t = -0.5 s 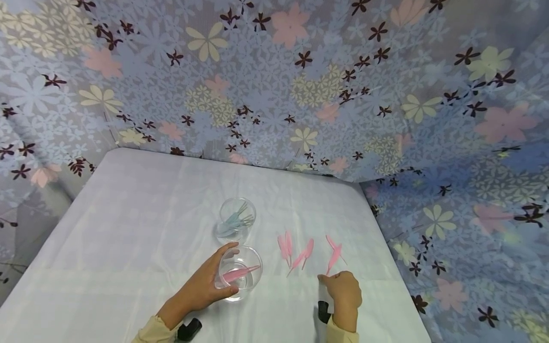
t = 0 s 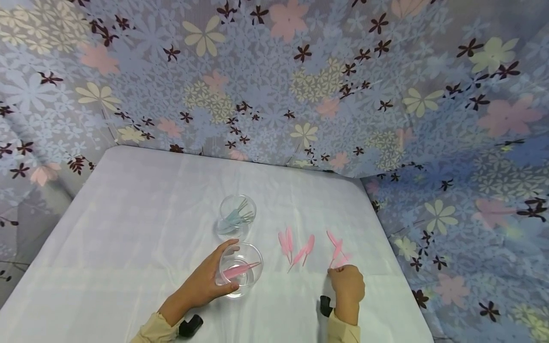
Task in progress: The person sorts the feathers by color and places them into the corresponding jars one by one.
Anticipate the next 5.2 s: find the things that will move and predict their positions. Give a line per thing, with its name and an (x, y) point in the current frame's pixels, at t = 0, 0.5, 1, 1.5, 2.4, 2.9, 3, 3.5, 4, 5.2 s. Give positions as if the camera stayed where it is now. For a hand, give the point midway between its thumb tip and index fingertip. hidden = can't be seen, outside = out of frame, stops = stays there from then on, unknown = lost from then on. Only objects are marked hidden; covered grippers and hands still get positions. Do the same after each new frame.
pink feather: (342, 261) (342, 256) (340, 251) (333, 230) (251, 265) (232, 268) (230, 269) (226, 273) (227, 272) hidden
right hand: (340, 273) (341, 272) (340, 265) (342, 243) (288, 264) (263, 265) (260, 266) (251, 270) (249, 268) (343, 265)

